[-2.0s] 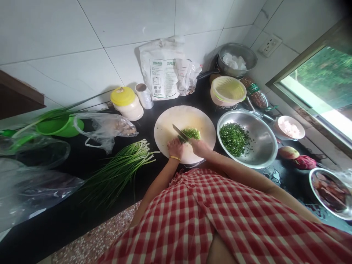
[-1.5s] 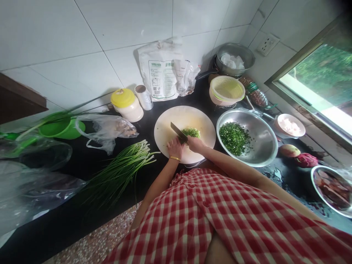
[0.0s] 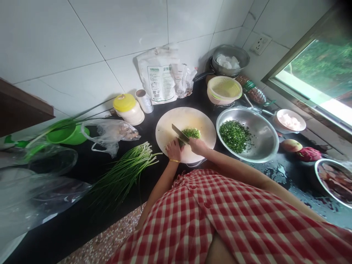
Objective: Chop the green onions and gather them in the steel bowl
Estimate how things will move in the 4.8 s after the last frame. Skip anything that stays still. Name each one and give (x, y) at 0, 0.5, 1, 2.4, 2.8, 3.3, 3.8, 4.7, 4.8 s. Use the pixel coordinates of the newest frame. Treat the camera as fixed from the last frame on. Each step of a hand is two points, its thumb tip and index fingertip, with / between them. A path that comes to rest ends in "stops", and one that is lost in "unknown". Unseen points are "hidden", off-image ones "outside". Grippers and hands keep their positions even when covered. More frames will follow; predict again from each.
steel cleaver with black handle: (182, 135) (181, 138) (178, 138) (177, 139) (177, 138) (180, 137) (177, 141) stops
left hand: (183, 144)/(176, 138) (182, 146)/(182, 143) (181, 145)/(182, 144) (181, 145)/(182, 146) stops
right hand: (192, 144)/(190, 142) (193, 149)/(190, 146) (190, 148)/(186, 145) (190, 149)/(187, 146) (188, 148)/(185, 146) (190, 147)/(187, 144) (189, 150)/(186, 148) (188, 151)/(184, 149) (187, 151)/(183, 149)

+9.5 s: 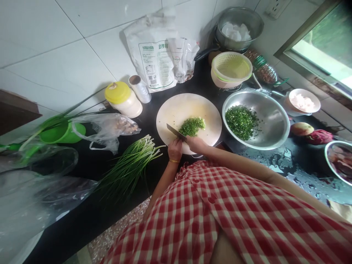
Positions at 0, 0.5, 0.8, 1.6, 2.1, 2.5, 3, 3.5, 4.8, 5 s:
steel cleaver with black handle: (178, 133) (176, 135) (177, 136) (173, 139) (174, 138) (176, 140) (175, 139) (176, 139) (184, 129) (196, 136)
left hand: (181, 143)/(183, 140) (181, 143)/(182, 142) (179, 144)/(181, 141) (179, 144)/(181, 143) (179, 145)/(180, 143) (178, 144)/(179, 145) (178, 145)/(178, 146) (177, 146)/(178, 144) (165, 137)/(167, 131) (177, 134)/(176, 124)
right hand: (190, 144)/(187, 142) (191, 146)/(186, 142) (192, 145)/(188, 143) (190, 147)/(185, 144) (190, 148)/(186, 145) (190, 148)/(186, 146) (191, 149)/(186, 145) (192, 149)/(187, 146) (202, 133)/(196, 131) (213, 128)/(210, 128)

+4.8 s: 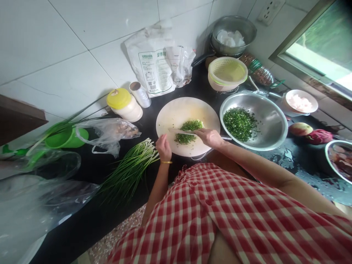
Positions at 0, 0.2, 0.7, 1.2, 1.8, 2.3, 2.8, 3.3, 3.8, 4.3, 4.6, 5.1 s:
steel cleaver with black handle: (183, 132) (194, 139) (198, 143) (195, 145) (197, 121) (211, 128) (201, 133) (185, 128) (255, 100) (288, 109) (296, 122) (291, 137)
small batch of chopped green onions: (189, 131) (190, 128) (195, 127) (190, 130) (188, 131) (187, 135) (188, 135) (182, 129) (236, 104) (245, 126) (241, 124) (241, 124)
left hand: (165, 140)/(167, 134) (176, 137)/(174, 127) (195, 137)/(195, 126) (188, 125)/(189, 120) (182, 139)/(177, 132) (182, 130)/(177, 123) (189, 129)/(184, 124) (187, 125)/(183, 120) (249, 94)/(248, 86) (284, 121)/(279, 119) (258, 112)/(255, 114) (289, 113)/(284, 114)
right hand: (200, 135)/(195, 133) (211, 130)/(208, 130) (210, 132)/(211, 135) (207, 136)/(208, 139) (209, 134)/(205, 132) (217, 137)/(214, 137) (205, 144)/(202, 145) (187, 141)/(189, 142) (254, 121)/(251, 121) (280, 131)/(282, 128) (296, 137)/(297, 134) (295, 152)/(294, 151)

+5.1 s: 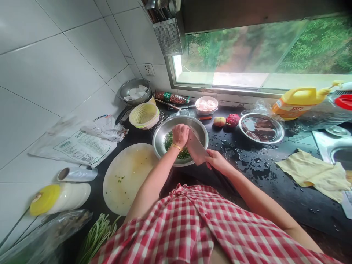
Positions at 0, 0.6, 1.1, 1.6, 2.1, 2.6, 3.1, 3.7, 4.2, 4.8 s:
steel cleaver with black handle: (196, 148) (206, 141) (168, 158) (146, 157) (138, 176) (127, 194) (150, 136) (208, 130) (221, 135) (225, 137)
small batch of chopped green onions: (179, 147) (179, 147) (179, 147) (179, 147) (179, 147) (179, 147) (179, 147) (179, 147) (182, 140) (182, 141)
left hand: (189, 129)/(189, 130) (171, 130)/(174, 128) (118, 167)/(121, 164) (124, 193)/(127, 184) (117, 201)/(119, 194) (125, 194)/(119, 193) (150, 146)/(152, 138) (174, 138)/(175, 135) (191, 147)/(192, 143) (190, 137)/(191, 135)
right hand: (205, 160)/(205, 159) (211, 155)/(212, 156) (177, 167)/(180, 168) (151, 164)/(151, 163) (148, 176)/(147, 176) (138, 200)/(138, 201) (158, 154)/(160, 156) (211, 143)/(212, 145) (224, 147)/(224, 149) (227, 149)/(227, 151)

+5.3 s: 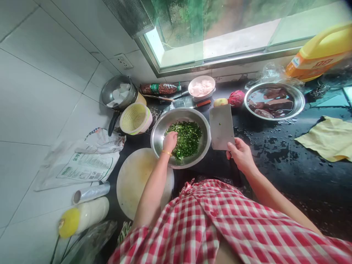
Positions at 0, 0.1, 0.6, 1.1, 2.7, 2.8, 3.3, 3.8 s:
steel cleaver with black handle: (222, 127) (220, 124) (212, 127) (197, 125) (146, 189) (147, 191) (152, 188) (151, 188)
bunch of whole green onions: (124, 232) (124, 232) (124, 232) (124, 232) outside outside outside outside
left hand: (175, 131)/(178, 130) (169, 128)/(172, 125) (172, 133)/(174, 129) (165, 140)/(168, 136) (144, 254)/(122, 249) (141, 252)/(119, 246) (128, 251)/(117, 242) (130, 254)/(117, 249)
right hand: (227, 142)/(227, 142) (225, 142)/(226, 142) (218, 144)/(219, 144) (206, 141)/(207, 141) (157, 196)/(162, 196) (157, 198)/(162, 197) (163, 198)/(166, 196) (162, 196)/(164, 196)

